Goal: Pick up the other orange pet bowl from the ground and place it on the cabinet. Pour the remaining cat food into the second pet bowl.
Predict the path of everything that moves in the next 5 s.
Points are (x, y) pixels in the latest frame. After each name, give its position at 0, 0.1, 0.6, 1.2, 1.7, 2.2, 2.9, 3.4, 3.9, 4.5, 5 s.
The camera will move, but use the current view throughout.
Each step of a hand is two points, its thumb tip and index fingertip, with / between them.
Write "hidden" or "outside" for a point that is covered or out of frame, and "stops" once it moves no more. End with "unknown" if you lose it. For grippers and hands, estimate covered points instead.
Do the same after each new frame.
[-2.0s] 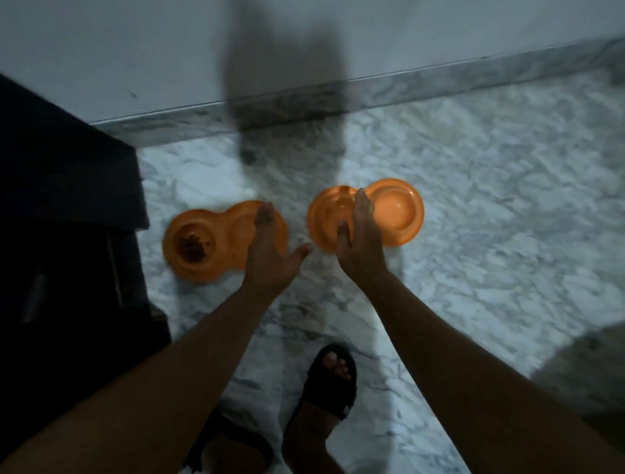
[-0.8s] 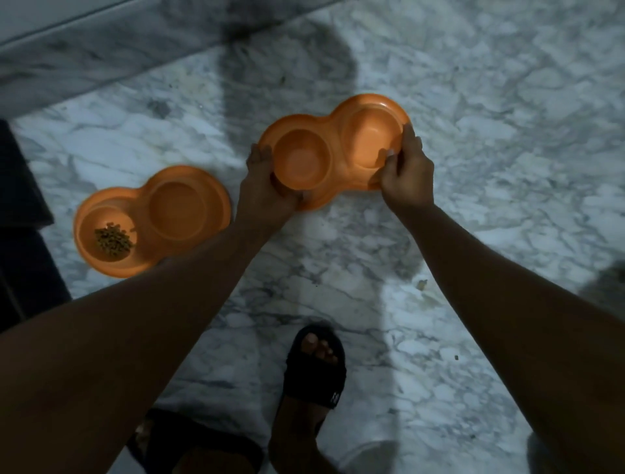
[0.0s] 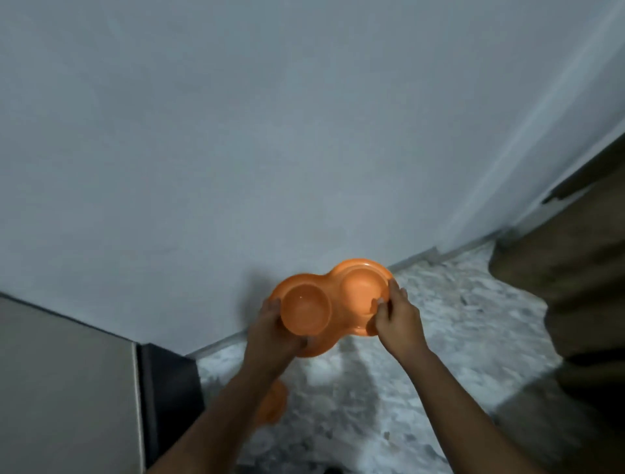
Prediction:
orange double pet bowl: (333, 305) (331, 287) (205, 299) outside outside hidden outside outside stops
left hand: (310, 341)/(294, 304) (304, 329)/(288, 287) (52, 463)/(66, 296) outside unknown
right hand: (381, 302)/(390, 281) (389, 281)/(399, 260) (375, 283)/(415, 221) (160, 426)/(261, 289) outside outside outside unknown

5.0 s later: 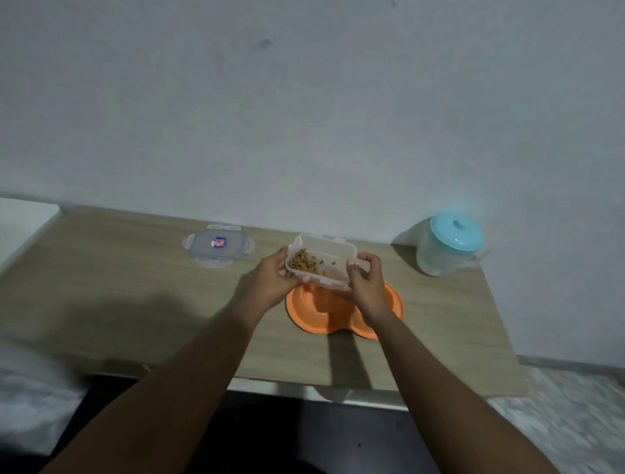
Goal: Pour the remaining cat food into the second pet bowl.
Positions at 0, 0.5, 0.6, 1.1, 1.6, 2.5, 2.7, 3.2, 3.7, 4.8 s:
clear plastic food container: (321, 262) (347, 283) (345, 284) (335, 287) (333, 287) (334, 288) (334, 287) (342, 286) (356, 288) (211, 292)
left hand: (307, 285)/(296, 252) (333, 330)/(318, 288) (331, 337)/(316, 289) (322, 335)/(307, 291) (320, 336)/(303, 289) (321, 336)/(304, 287) (321, 336)/(304, 287) (323, 336)/(309, 288) (324, 337)/(312, 288) (180, 320)/(176, 279)
right hand: (349, 261)/(356, 256) (366, 286)/(374, 263) (361, 290)/(367, 265) (347, 302)/(347, 275) (346, 305)/(345, 277) (347, 307)/(346, 280) (349, 308)/(347, 281) (357, 303)/(362, 275) (378, 300)/(381, 281) (224, 290)/(234, 269)

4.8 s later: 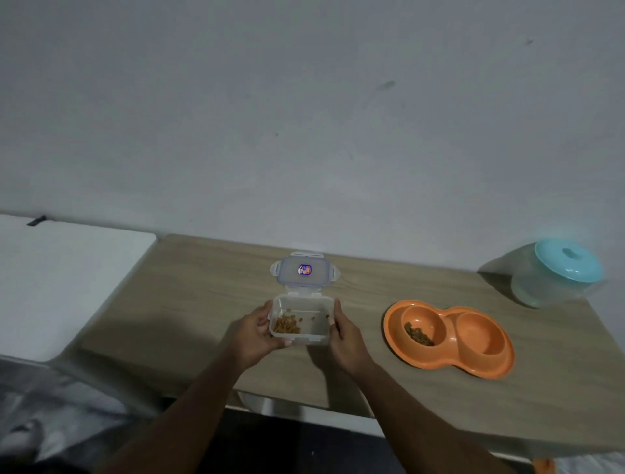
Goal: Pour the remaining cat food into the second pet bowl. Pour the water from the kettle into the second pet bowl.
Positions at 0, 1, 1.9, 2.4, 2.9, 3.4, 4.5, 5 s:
clear plastic food container: (302, 319) (278, 321) stops
clear pitcher with blue lid: (555, 273) (555, 273) (560, 272) (562, 273) (536, 296) (545, 323) (538, 317) (540, 312)
left hand: (291, 349)/(278, 306) (387, 303)/(356, 261) (573, 296)/(543, 263) (566, 297)/(544, 266) (529, 341)/(488, 293) (470, 351)/(455, 317) stops
right hand: (330, 319)/(336, 297) (438, 297)/(447, 277) (609, 288)/(610, 272) (616, 293)/(614, 263) (605, 311)/(589, 279) (614, 320)/(585, 295) (580, 295)/(535, 278) (581, 287)/(535, 272)

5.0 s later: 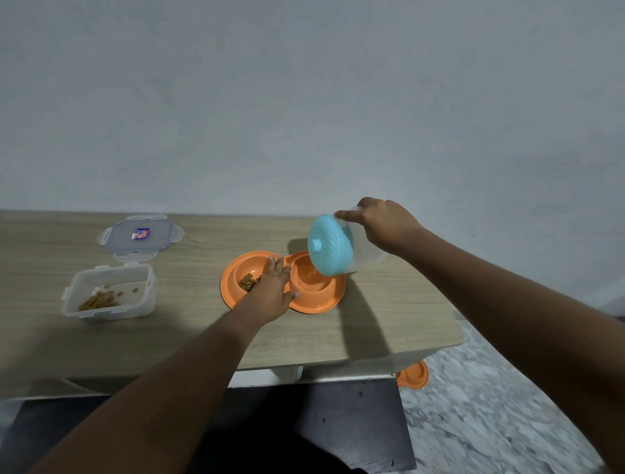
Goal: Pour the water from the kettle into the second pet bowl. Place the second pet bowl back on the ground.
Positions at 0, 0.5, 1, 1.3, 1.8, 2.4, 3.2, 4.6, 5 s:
clear pitcher with blue lid: (346, 243) (345, 243) (345, 241) (347, 244) (348, 247) (366, 230) (390, 208) (388, 213) (388, 213)
left hand: (297, 291)/(288, 261) (298, 290)/(287, 261) (298, 291)/(288, 261) (298, 291)/(288, 261) (298, 291)/(290, 261) (324, 254)/(300, 229) (381, 225)/(367, 193) (271, 300)/(238, 272) (257, 302)/(232, 274)
right hand: (371, 215)/(337, 206) (362, 212)/(333, 204) (368, 212)/(337, 204) (384, 221)/(351, 209) (389, 229)/(363, 214) (415, 240)/(400, 214) (399, 219)/(421, 194) (322, 280)/(333, 263) (324, 285)/(335, 270)

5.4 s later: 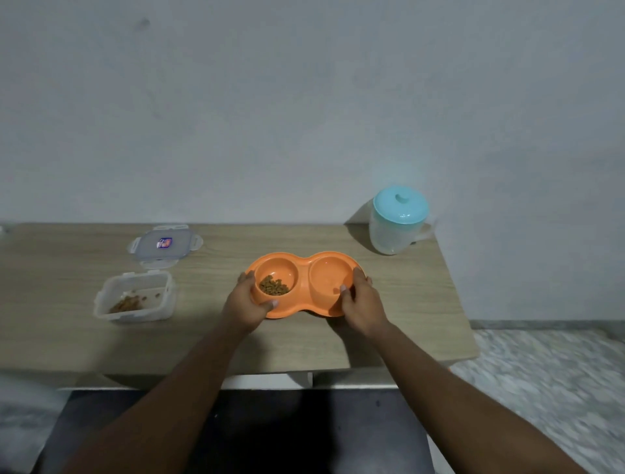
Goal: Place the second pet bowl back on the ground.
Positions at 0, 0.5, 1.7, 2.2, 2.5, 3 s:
orange double pet bowl: (304, 282) (380, 293) (552, 334) (497, 372) (489, 380) (489, 389)
left hand: (278, 304)/(258, 280) (356, 316)/(333, 284) (554, 338)/(532, 318) (495, 381)/(473, 364) (483, 390)/(462, 371) (484, 401)/(465, 377)
right hand: (343, 285)/(355, 269) (434, 306)/(443, 287) (600, 344)/(609, 331) (527, 381)/(532, 372) (518, 390)/(524, 383) (514, 397)/(522, 393)

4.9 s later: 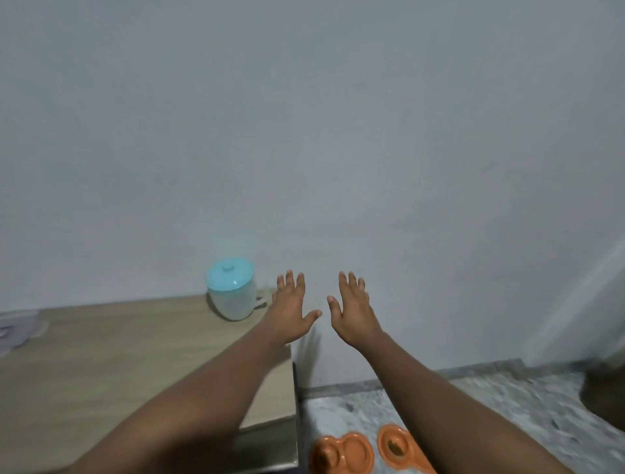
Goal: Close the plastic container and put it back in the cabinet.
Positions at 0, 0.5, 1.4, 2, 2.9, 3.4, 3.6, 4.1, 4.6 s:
clear container lid with sticker: (12, 332) (12, 332) (12, 332) (8, 333) outside outside outside outside outside
left hand: (319, 307)/(297, 271) (146, 354)/(135, 317) outside outside outside outside outside outside outside
right hand: (333, 296)/(345, 274) (155, 338)/(179, 311) outside/(14, 318) (28, 322)/(40, 325) outside outside outside outside outside

